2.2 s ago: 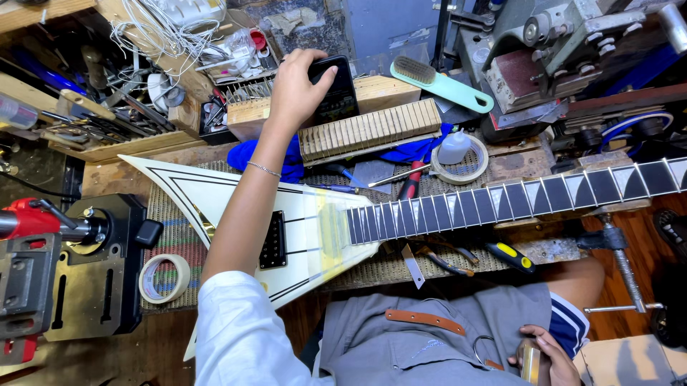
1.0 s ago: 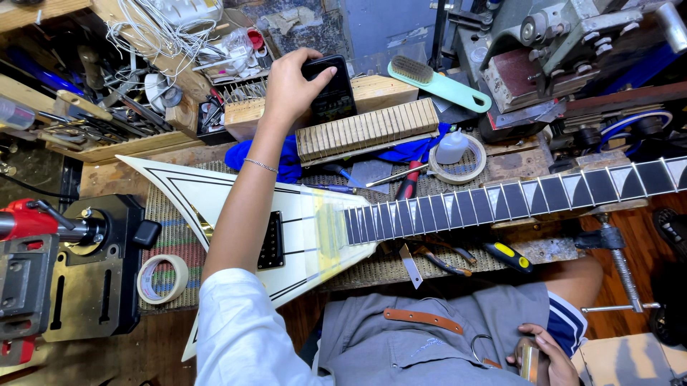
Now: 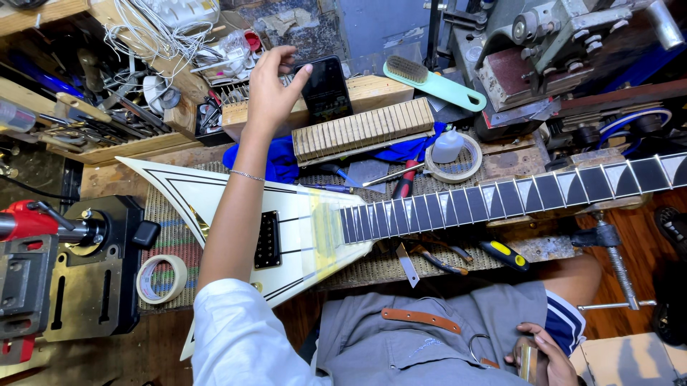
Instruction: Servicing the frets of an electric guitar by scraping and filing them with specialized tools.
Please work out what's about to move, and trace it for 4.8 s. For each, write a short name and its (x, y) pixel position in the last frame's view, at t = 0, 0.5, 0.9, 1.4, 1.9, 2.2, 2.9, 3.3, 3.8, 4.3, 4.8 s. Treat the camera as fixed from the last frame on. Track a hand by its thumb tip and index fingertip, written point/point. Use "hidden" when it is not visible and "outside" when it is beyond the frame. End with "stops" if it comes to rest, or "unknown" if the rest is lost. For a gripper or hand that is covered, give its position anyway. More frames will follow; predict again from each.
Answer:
small rectangular metal block: (527, 361) (528, 362) (531, 363) (513, 355) (425, 306) (407, 290) (372, 277) (364, 275) stops
left hand: (306, 67)/(295, 51) (310, 87)/(288, 55) (306, 96)/(289, 64) (371, 275)/(364, 285) (420, 325)/(430, 308) (400, 302)/(406, 298) (364, 280)/(370, 272) (359, 300)/(345, 284) (364, 304)/(360, 287) (469, 236)/(473, 215) (525, 214)/(527, 178)
right hand: (535, 334)/(519, 328) (536, 334)/(520, 328) (537, 334)/(521, 329) (511, 322)/(498, 320) (423, 279)/(418, 276) (403, 284)/(403, 264) (399, 294)/(401, 272) (446, 301)/(441, 290) (517, 324)/(515, 315) (534, 319)/(529, 312) (539, 314)/(535, 308)

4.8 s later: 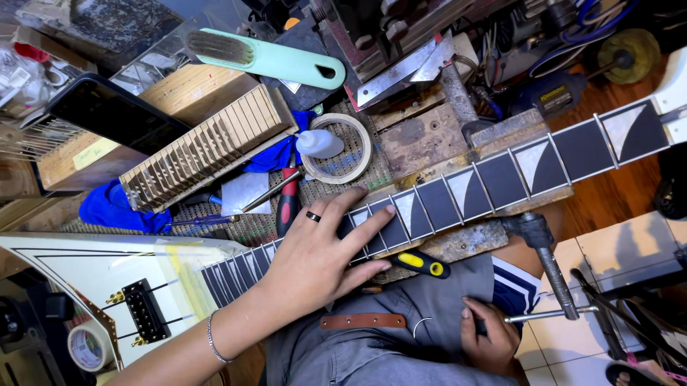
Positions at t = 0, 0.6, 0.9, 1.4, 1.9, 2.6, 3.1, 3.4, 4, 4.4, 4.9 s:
trapezoid utility blade: (434, 61) (434, 61) (434, 61) (434, 61) (438, 57) (389, 200) (346, 323) (324, 352) (302, 374) (287, 333) (294, 325)
long snap-off blade with hole: (394, 77) (394, 77) (394, 77) (394, 77) (412, 62) (382, 204) (354, 336) (331, 367) (395, 317) (394, 68) (373, 84)
left hand: (388, 260)/(385, 208) (390, 251)/(396, 222) (390, 256)/(395, 223) (328, 282)/(306, 223) (405, 101)/(413, 104) (383, 157)/(380, 165) (285, 360)/(296, 355) (275, 382)/(286, 374) outside (272, 361)/(271, 343) (276, 340)/(277, 334)
right hand: (469, 309)/(466, 301) (469, 307)/(467, 296) (472, 304)/(470, 294) (472, 303)/(469, 293) (469, 305)/(469, 295) (469, 312)/(468, 302) (385, 365)/(376, 338) (333, 382)/(332, 367) (337, 308)/(344, 310) (375, 118)/(357, 105) (383, 112)/(385, 125)

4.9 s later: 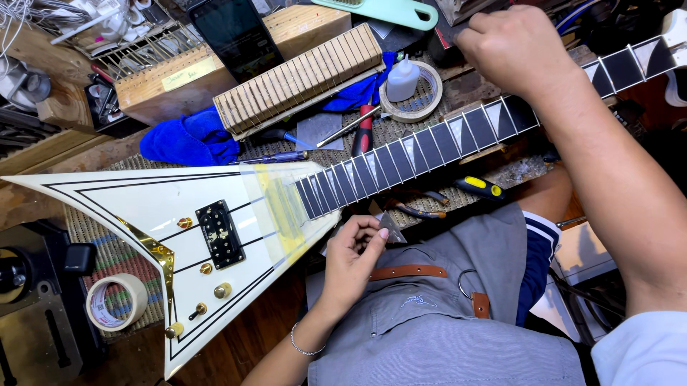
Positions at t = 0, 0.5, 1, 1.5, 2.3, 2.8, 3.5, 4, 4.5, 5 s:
trapezoid utility blade: (391, 229) (398, 232) (389, 236) (384, 238) (366, 238) (370, 240) (373, 236) (373, 234) (373, 233) (387, 251)
long snap-off blade with hole: (377, 211) (377, 211) (377, 211) (377, 211) (382, 218) (386, 239) (369, 232) (367, 231) (393, 229) (394, 228)
long snap-off blade with hole: (464, 28) (472, 26) (480, 25) (466, 32) hidden hidden hidden hidden hidden hidden
left hand: (384, 233)/(383, 230) (393, 235)/(390, 238) (383, 239)/(380, 242) (379, 243)/(371, 247) (360, 239)/(360, 247) (372, 244)/(368, 254) (370, 246)/(368, 259) (368, 243)/(365, 258) (369, 243)/(366, 255) (374, 252)/(377, 265)
right hand: (477, 44)/(480, 52) (472, 35)/(474, 45) (469, 64)/(468, 58) (463, 61)/(454, 30) (390, 240)/(387, 223) (397, 253)/(392, 244) (392, 252)/(386, 251) (392, 249)/(384, 247) (405, 246)/(401, 237) (418, 249)/(405, 243)

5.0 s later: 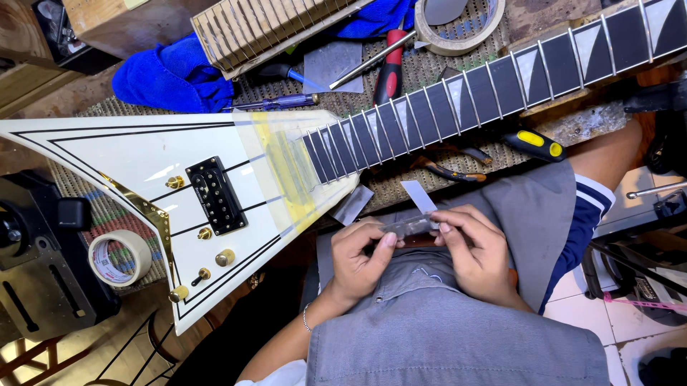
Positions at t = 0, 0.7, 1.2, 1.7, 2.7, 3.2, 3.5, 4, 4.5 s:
trapezoid utility blade: (409, 226) (421, 258) (433, 266) (431, 264) (440, 271) (442, 271) (441, 274) (444, 276) (429, 251)
long snap-off blade with hole: (420, 198) (437, 233) (420, 224) (435, 207) (436, 226) (437, 228) (436, 228) (439, 229) (440, 217)
left hand: (394, 228)/(397, 242) (411, 249)/(416, 241) (402, 292)/(419, 277) (409, 277)/(420, 278) (412, 280)/(425, 279) (413, 282)/(425, 280) (409, 287)/(425, 279) (415, 288)/(429, 284) (414, 262)/(410, 256)
right hand: (446, 221)/(430, 214) (440, 264)/(439, 258) (463, 250)/(441, 253) (464, 227)/(446, 240) (466, 252)/(455, 263) (473, 256)/(458, 266) (473, 257)/(456, 265) (475, 262)/(459, 268) (477, 253)/(454, 255)

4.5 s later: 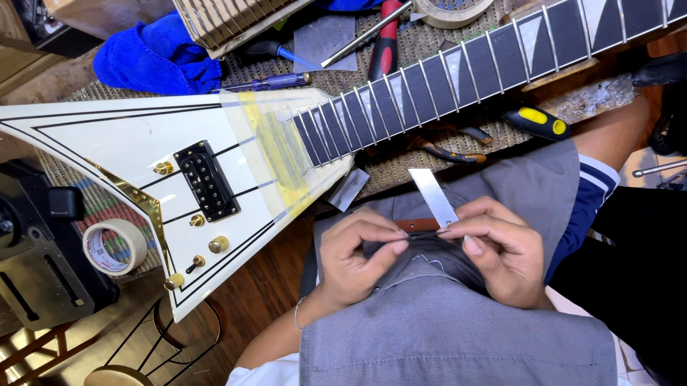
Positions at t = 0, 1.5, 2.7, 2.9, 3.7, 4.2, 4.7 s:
trapezoid utility blade: (423, 234) (428, 239) (414, 222) (395, 199) (390, 191) (400, 190) (399, 190)
long snap-off blade with hole: (434, 198) (426, 210) (436, 190) (435, 187) (407, 197) (411, 186) (409, 187)
left hand: (407, 246)/(403, 240) (419, 241)/(410, 252) (402, 221)/(403, 245) (391, 204)/(388, 225) (395, 195)/(390, 210) stops
right hand: (472, 236)/(449, 238) (450, 241)/(449, 250) (442, 229)/(442, 228) (438, 217)/(433, 208) (416, 211)/(408, 194) (424, 203)/(412, 189) (422, 206)/(409, 193)

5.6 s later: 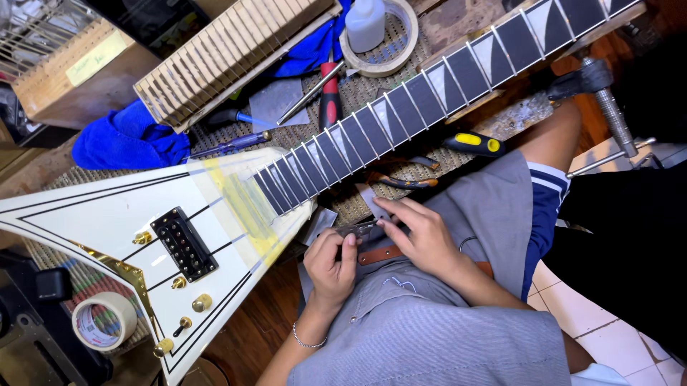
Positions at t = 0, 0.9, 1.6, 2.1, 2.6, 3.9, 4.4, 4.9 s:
long snap-off blade with hole: (372, 203) (373, 204) (373, 204) (373, 204) (373, 204) (373, 204) (369, 202) (380, 221)
left hand: (350, 233)/(356, 247) (354, 233)/(356, 249) (356, 233)/(354, 250) (357, 234)/(354, 250) (357, 233)/(353, 249) (355, 230)/(352, 228) (350, 226)/(347, 224) (352, 247)/(360, 235)
right hand: (380, 219)/(374, 197) (490, 148)/(492, 125) (469, 131)/(490, 90) (524, 95)/(550, 50) (532, 87)/(553, 47) (499, 158)/(501, 137) (374, 219)/(376, 187) (391, 230)/(384, 221)

